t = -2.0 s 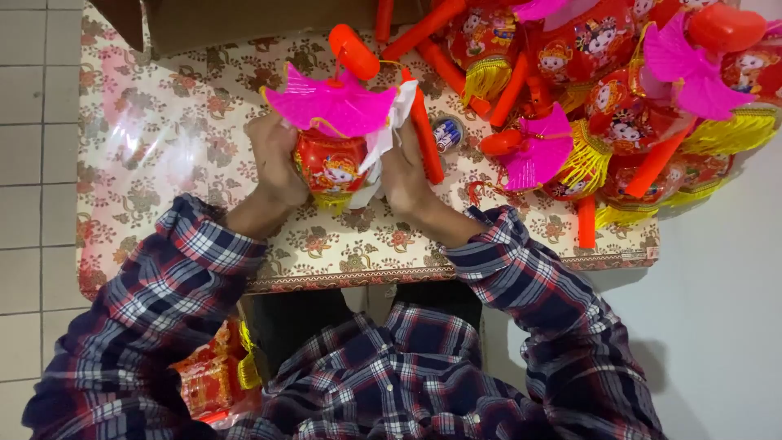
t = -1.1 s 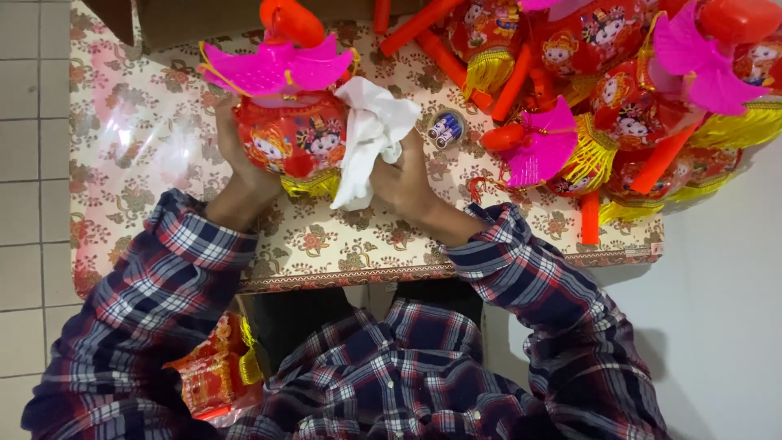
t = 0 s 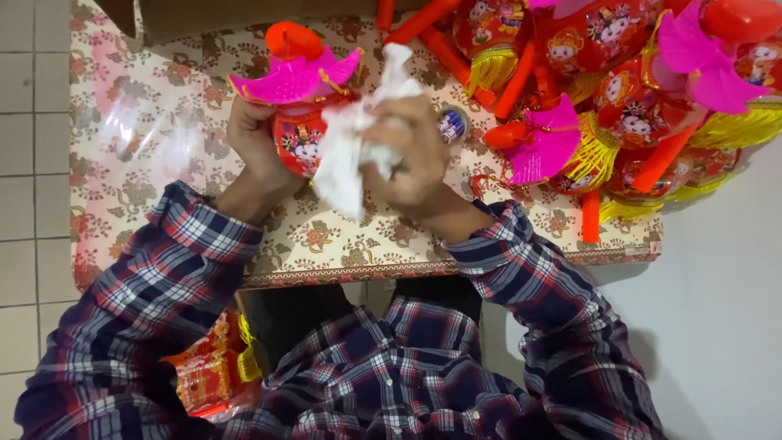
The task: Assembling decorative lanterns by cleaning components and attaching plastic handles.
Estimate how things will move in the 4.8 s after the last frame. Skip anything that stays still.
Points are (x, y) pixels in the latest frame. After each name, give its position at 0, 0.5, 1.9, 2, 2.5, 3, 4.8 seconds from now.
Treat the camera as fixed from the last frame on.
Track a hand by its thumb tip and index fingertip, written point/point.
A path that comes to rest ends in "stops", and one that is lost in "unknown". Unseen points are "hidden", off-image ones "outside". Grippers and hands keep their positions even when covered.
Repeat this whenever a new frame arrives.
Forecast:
red lantern with pink roof: (305, 120) (314, 125) (317, 123) (308, 117) (302, 137) (255, 97) outside
white wiping cloth: (360, 141) (369, 139) (373, 173) (365, 167) (388, 168) (314, 184) (371, 165)
left hand: (279, 102)/(288, 112) (295, 111)/(303, 137) (256, 86)/(297, 87) (263, 81)/(302, 78) (291, 88)/(370, 63) (199, 89)/outside unknown
right hand: (362, 146)/(365, 130) (381, 137)/(386, 108) (348, 150)/(364, 119) (350, 156)/(367, 119) (364, 198)/(314, 186) (314, 178)/(321, 138) outside

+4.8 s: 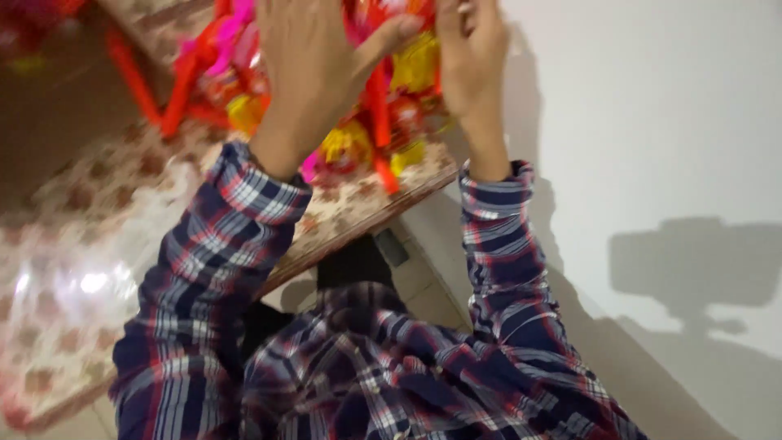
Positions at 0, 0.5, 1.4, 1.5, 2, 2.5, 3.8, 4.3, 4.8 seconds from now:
red lantern with pink roof: (397, 12) (383, 11) (327, 20) (318, 22) (286, 27) stops
large cardboard box: (61, 104) (61, 104) (61, 104) (61, 104) (61, 104) outside outside outside outside
red lantern with pink roof: hidden hidden hidden hidden hidden hidden hidden (69, 156) (81, 228)
red lantern with pink roof: hidden hidden hidden hidden hidden hidden (120, 110) (135, 134) (135, 134)
right hand: (444, 2)/(445, 5) (410, 27)/outside (373, 125)/(372, 103) (324, 149)/(321, 145) (114, 161)/(122, 136) (133, 56)/(127, 41) (106, 63)/(113, 60) (107, 55)/(106, 51) (102, 44)/(94, 13)

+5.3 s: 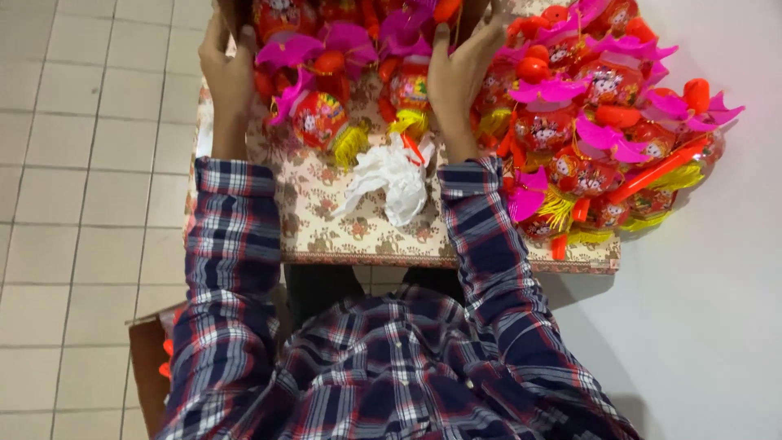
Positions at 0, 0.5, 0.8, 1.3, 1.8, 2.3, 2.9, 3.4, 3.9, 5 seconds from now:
large cardboard box: (354, 10) (368, 33) (368, 33) (368, 33) (368, 33) (368, 33) (368, 33) (368, 33) hidden hidden
red lantern with pink roof: (318, 119) (318, 119) (360, 143) (407, 124) (413, 114) (443, 117) (438, 110) (424, 113) (394, 139) (402, 123)
red plastic lantern handle: hidden hidden hidden hidden (304, 141) (294, 127) (319, 145) (276, 131) (347, 179) (356, 196)
red handle with heart tip: hidden hidden hidden hidden (337, 152) (337, 152) (314, 132) (312, 130) (305, 129) (305, 129)
left hand: (243, 27)/outside (328, 117)/(299, 84) (315, 139)/(324, 117) (334, 140)/(326, 87) (298, 134)/(295, 119) (294, 139)/(277, 114) (317, 142)/(329, 107) (283, 144)/(286, 119) (343, 186)/(336, 162) (360, 203)/(346, 186)
right hand: (444, 26)/(497, 2) (400, 110)/(424, 74) (348, 175)/(361, 114) (401, 158)/(423, 88) (418, 122)/(443, 80) (469, 125)/(480, 92) (469, 140)/(459, 96) (432, 125)/(451, 93) (393, 138)/(407, 111) (359, 213)/(357, 178)

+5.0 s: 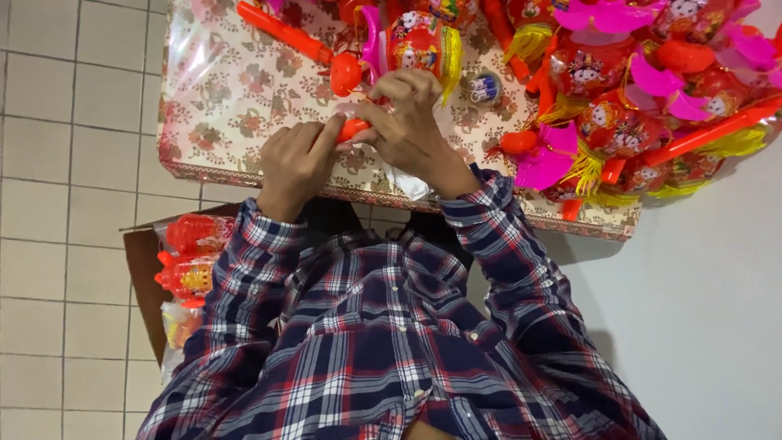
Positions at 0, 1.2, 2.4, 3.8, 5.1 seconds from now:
red plastic lantern handle: (349, 130) (351, 119) (336, 136) (337, 138) (366, 147)
blue and white batteries: (484, 88) (484, 88) (484, 88) (484, 88) (462, 77)
left hand: (354, 138)/(339, 116) (345, 130)/(335, 108) (353, 152)/(340, 123) (326, 128)/(349, 139) (363, 152)/(367, 154)
right hand: (350, 151)/(353, 107) (361, 131)/(363, 103) (350, 147)/(349, 113) (357, 125)/(355, 122) (457, 85)/(468, 64)

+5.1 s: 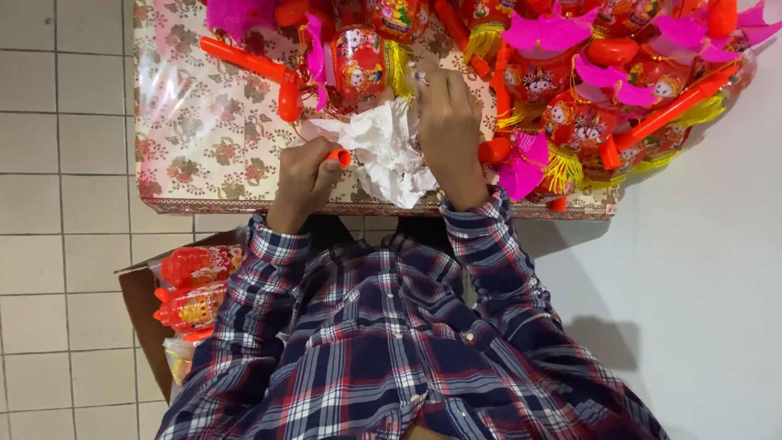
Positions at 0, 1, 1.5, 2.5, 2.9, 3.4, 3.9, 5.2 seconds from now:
red plastic lantern handle: (338, 158) (334, 156) (300, 150) (307, 132) (306, 139) (304, 146) (314, 147) (326, 154)
blue and white batteries: (422, 79) (375, 143) (299, 148) hidden hidden hidden hidden hidden
left hand: (335, 162)/(341, 164) (342, 172)/(343, 150) (285, 164)/(310, 147) (301, 145)/(324, 139) (288, 137)/(323, 154) (299, 141)/(320, 136) (304, 136)/(327, 133) (326, 158)/(341, 156)
right hand: (418, 88)/(425, 67) (375, 145)/(401, 138) (344, 140)/(335, 134) (309, 120)/(306, 91) (306, 130)/(291, 114) (308, 129)/(299, 112) (321, 112)/(306, 97) (331, 111)/(315, 102)

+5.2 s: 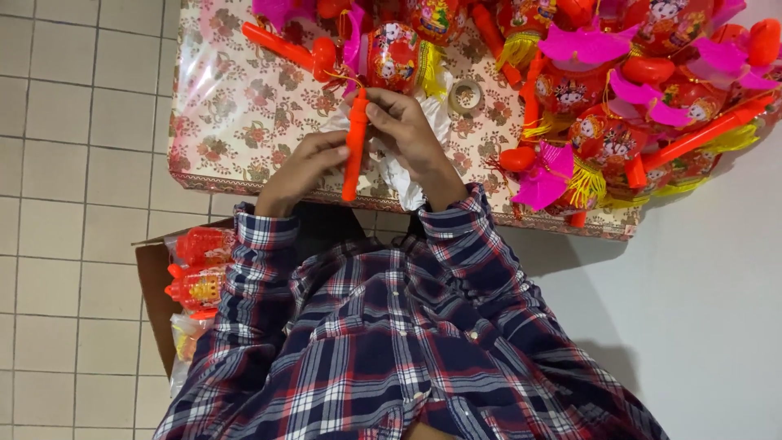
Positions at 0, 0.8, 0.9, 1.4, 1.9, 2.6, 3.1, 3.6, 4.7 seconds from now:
red plastic lantern handle: (354, 147) (360, 151) (362, 150) (360, 150) (362, 143) (367, 143) (367, 145) (356, 141) (331, 125)
left hand: (354, 150)/(369, 150) (373, 175)/(380, 157) (378, 175)/(375, 154) (368, 163)/(380, 147) (369, 157)/(374, 146) (386, 156)/(370, 143) (374, 160)/(372, 140) (363, 144)/(367, 123) (328, 129)/(345, 115)
right hand: (365, 105)/(349, 95) (362, 106)/(346, 99) (361, 107)/(347, 100) (364, 103)/(347, 99) (366, 99)/(350, 94) (361, 99)/(353, 97) (360, 96)/(349, 94) (355, 110)/(364, 94) (368, 96)/(414, 39)

